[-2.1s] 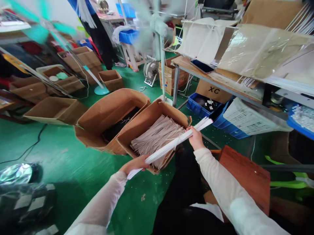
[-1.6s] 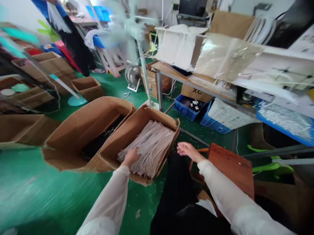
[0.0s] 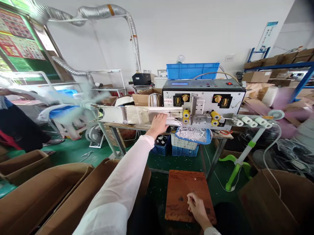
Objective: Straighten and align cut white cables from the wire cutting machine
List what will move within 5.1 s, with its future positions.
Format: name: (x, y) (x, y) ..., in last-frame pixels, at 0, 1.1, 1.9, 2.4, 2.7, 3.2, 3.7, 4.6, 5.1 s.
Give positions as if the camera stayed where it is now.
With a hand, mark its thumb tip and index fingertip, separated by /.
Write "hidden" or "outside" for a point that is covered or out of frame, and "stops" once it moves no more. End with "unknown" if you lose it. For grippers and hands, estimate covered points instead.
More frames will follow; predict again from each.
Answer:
bundle of white cables: (159, 120) (194, 211) (185, 208) (179, 201) (178, 203) (179, 159) (188, 131) (149, 176) outside
left hand: (167, 124)/(167, 116) (216, 211)/(210, 218) (187, 192)/(192, 197) (180, 182)/(187, 185) (177, 182)/(182, 186) unknown
right hand: (188, 197)/(187, 199) (203, 218)/(197, 205) (198, 177)/(193, 175) (180, 191)/(181, 203) (185, 186)/(181, 187) (174, 173)/(171, 164) (181, 173)/(177, 175) (192, 183)/(190, 181) (199, 210)/(202, 217)

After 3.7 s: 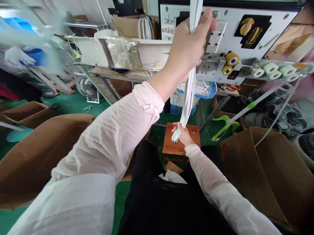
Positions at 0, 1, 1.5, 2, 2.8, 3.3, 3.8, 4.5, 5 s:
bundle of white cables: (191, 75) (146, 124) (155, 170) (173, 150) (152, 143) (145, 145) (136, 146) (159, 142) (159, 145)
small bunch of white cables: hidden hidden hidden hidden (157, 64) (163, 68) (159, 83) (168, 139) (167, 143)
left hand: (209, 8)/(215, 29) (135, 98)/(138, 106) unknown
right hand: (177, 124)/(173, 126) (186, 133)/(184, 131) (189, 149)/(191, 153) (178, 147)/(178, 147) (174, 68)/(174, 70) (171, 66)/(172, 66) (161, 93)/(157, 92) (165, 131)/(164, 132) (162, 131)/(162, 134)

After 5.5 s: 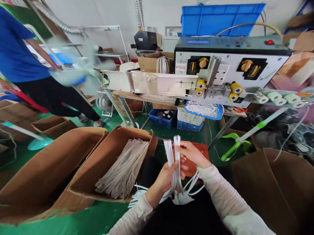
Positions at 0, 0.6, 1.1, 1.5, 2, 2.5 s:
bundle of white cables: (172, 171) (174, 174) (167, 171) (163, 167) (160, 166) (156, 163)
small bunch of white cables: hidden hidden hidden (172, 94) (172, 93) (163, 131)
left hand: (179, 161)/(184, 161) (178, 166)/(184, 167) (173, 163)/(177, 165) (168, 163)/(174, 163) (165, 162)/(172, 161) (160, 157)/(168, 157)
right hand: (174, 148)/(172, 150) (173, 153)/(171, 143) (178, 127)/(177, 122) (183, 100)/(184, 99) (186, 89)/(185, 91) (175, 130)/(173, 131)

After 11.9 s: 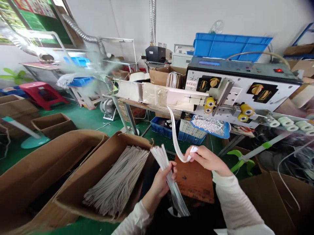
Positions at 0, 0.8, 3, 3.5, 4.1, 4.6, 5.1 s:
bundle of white cables: (170, 178) (184, 182) hidden (163, 172) (163, 171) (165, 173) (171, 177)
small bunch of white cables: (177, 145) (189, 177) hidden hidden hidden hidden hidden
small bunch of white cables: hidden hidden (181, 108) (181, 108) (181, 108) (182, 106) (178, 133)
left hand: (173, 163)/(176, 164) (188, 172)/(194, 170) unknown
right hand: (191, 153)/(186, 158) (184, 156)/(181, 145) (191, 196)/(187, 192) (193, 125)/(191, 121) (192, 112)/(192, 112) (193, 106)/(194, 104) (192, 137)/(186, 141)

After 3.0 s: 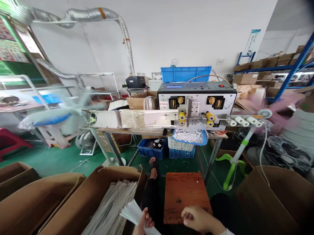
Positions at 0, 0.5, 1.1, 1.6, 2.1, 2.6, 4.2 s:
bundle of white cables: hidden (151, 200) (150, 199) (151, 200) (157, 201) (171, 199) (169, 198)
small bunch of white cables: (159, 127) (159, 127) (159, 127) (160, 124) (156, 151) (176, 188) hidden
right hand: (186, 220)/(182, 217) (171, 139)/(170, 136) (169, 127)/(170, 127) (169, 122)/(170, 120) (168, 150)/(164, 156) (167, 171)/(166, 177) (169, 177)/(165, 162)

